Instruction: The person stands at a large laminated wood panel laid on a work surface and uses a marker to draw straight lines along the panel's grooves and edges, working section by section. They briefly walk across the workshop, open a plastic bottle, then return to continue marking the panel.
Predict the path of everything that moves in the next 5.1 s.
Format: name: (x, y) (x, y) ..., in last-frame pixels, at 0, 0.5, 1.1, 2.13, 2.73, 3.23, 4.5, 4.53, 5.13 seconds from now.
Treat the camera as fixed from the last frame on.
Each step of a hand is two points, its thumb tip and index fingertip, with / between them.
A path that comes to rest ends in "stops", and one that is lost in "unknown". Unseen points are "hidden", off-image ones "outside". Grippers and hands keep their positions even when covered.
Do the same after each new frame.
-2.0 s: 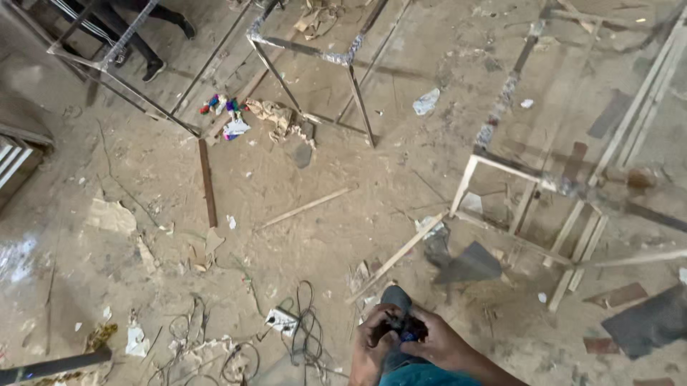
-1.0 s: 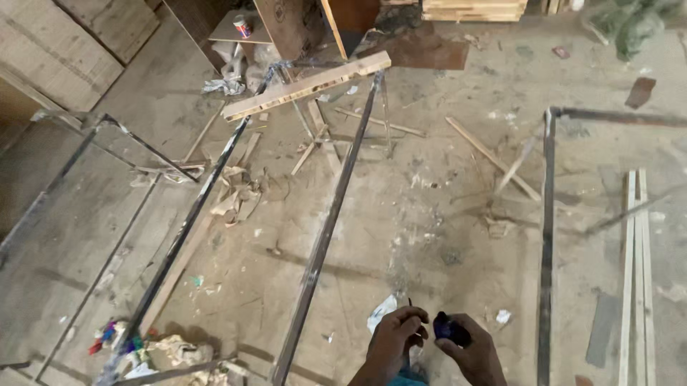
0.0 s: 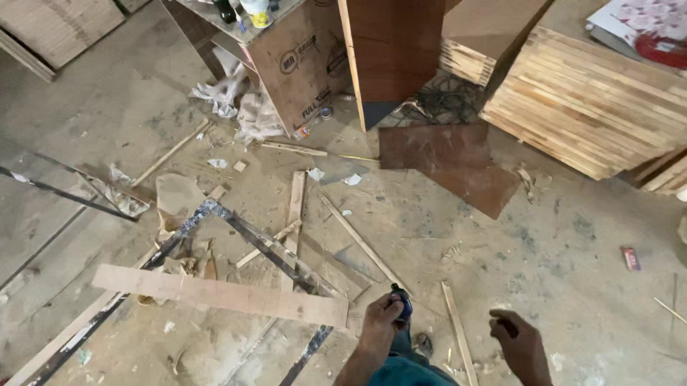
small blue ink marker bottle: (400, 303) (358, 148) (278, 89) (131, 136) (79, 95) (86, 85) (104, 100) stops
large dark green plastic bottle: (224, 9) (224, 9) (224, 9) hidden (98, 43) (141, 53) (128, 30) (128, 30) (123, 28)
left hand: (401, 303)/(404, 302) (356, 149)/(361, 149) (278, 87)/(280, 90) (135, 128)/(132, 134) (79, 88)/(70, 97) (92, 85)/(76, 87) (112, 102)/(93, 100) stops
right hand: (490, 323)/(491, 317) (438, 157)/(438, 155) (326, 44)/(326, 46) (107, 89)/(96, 78) (101, 23)/(110, 69) (115, 38)/(131, 84) (93, 36)/(137, 73) (92, 36)/(136, 73) (89, 34)/(132, 66)

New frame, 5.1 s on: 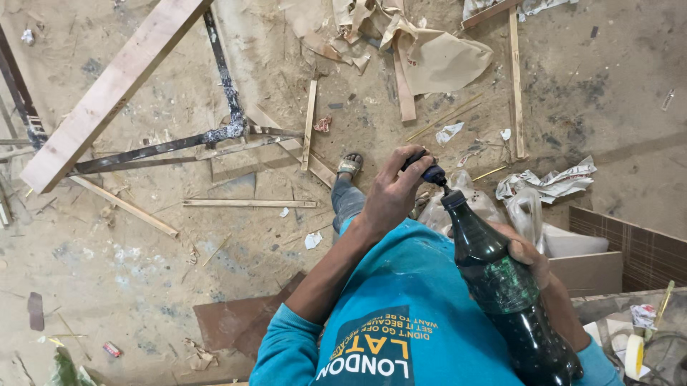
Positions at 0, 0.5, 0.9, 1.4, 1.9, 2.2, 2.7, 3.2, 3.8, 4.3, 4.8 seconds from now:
small blue ink marker bottle: (427, 170) (429, 170) (430, 171) (431, 170) (431, 171) (432, 170) (433, 170) (433, 171) (437, 170) (439, 170) (442, 175)
left hand: (427, 175)/(430, 158) (426, 174)/(432, 159) (427, 175)/(434, 159) (425, 174)/(435, 158) (426, 176)/(436, 159) (431, 177)/(435, 159) (432, 176)/(437, 158) (431, 177)/(438, 158) (434, 178)/(441, 160) (437, 178)/(444, 159) (439, 181)/(447, 163)
right hand: (518, 246)/(461, 241) (516, 244)/(458, 237) (516, 246)/(461, 240) (515, 244)/(459, 234) (518, 244)/(462, 234) (517, 241)/(460, 233) (512, 239)/(459, 234) (515, 241)/(462, 237) (522, 248)/(468, 236) (527, 258)/(473, 241) (522, 258)/(470, 237)

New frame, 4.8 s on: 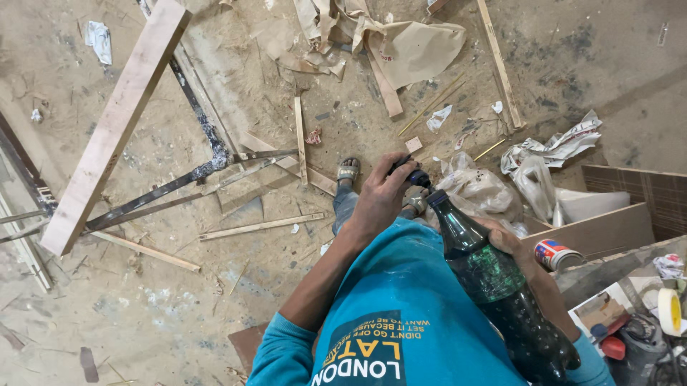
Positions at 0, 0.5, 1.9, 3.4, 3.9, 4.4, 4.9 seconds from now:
small blue ink marker bottle: (413, 176) (419, 178) (407, 178) outside outside outside outside
large dark green plastic bottle: (498, 284) (501, 287) (575, 343) hidden hidden hidden hidden
left hand: (413, 182)/(414, 164) (418, 184)/(420, 167) (410, 185)/(413, 168) outside outside outside outside
right hand: (506, 246)/(458, 230) (506, 244)/(459, 224) (568, 333)/(604, 362) outside outside outside outside

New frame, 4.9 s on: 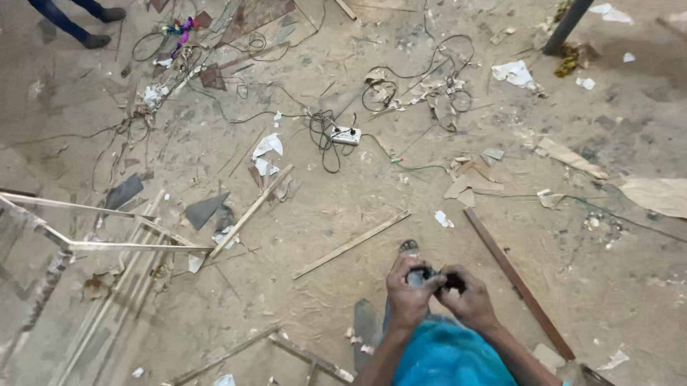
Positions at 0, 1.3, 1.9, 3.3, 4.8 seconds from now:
small blue ink marker bottle: (447, 281) outside outside outside outside
left hand: (444, 274)/(428, 265) outside outside outside outside
right hand: (435, 282)/(437, 273) outside outside outside outside

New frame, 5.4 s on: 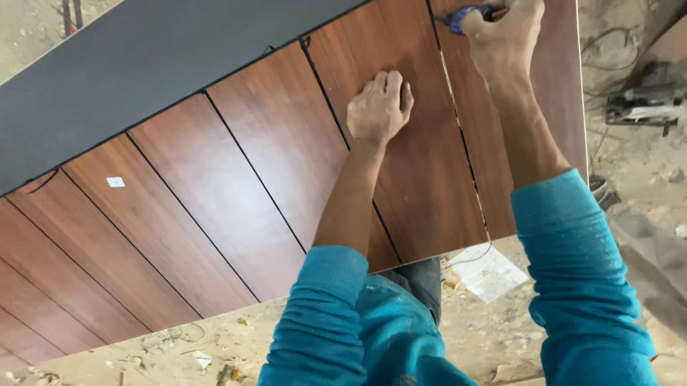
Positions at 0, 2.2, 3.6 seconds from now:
small blue ink marker bottle: (468, 18) hidden (499, 314)
left hand: (409, 76)/(396, 81) (419, 60)/(405, 61) (436, 71)/(422, 55)

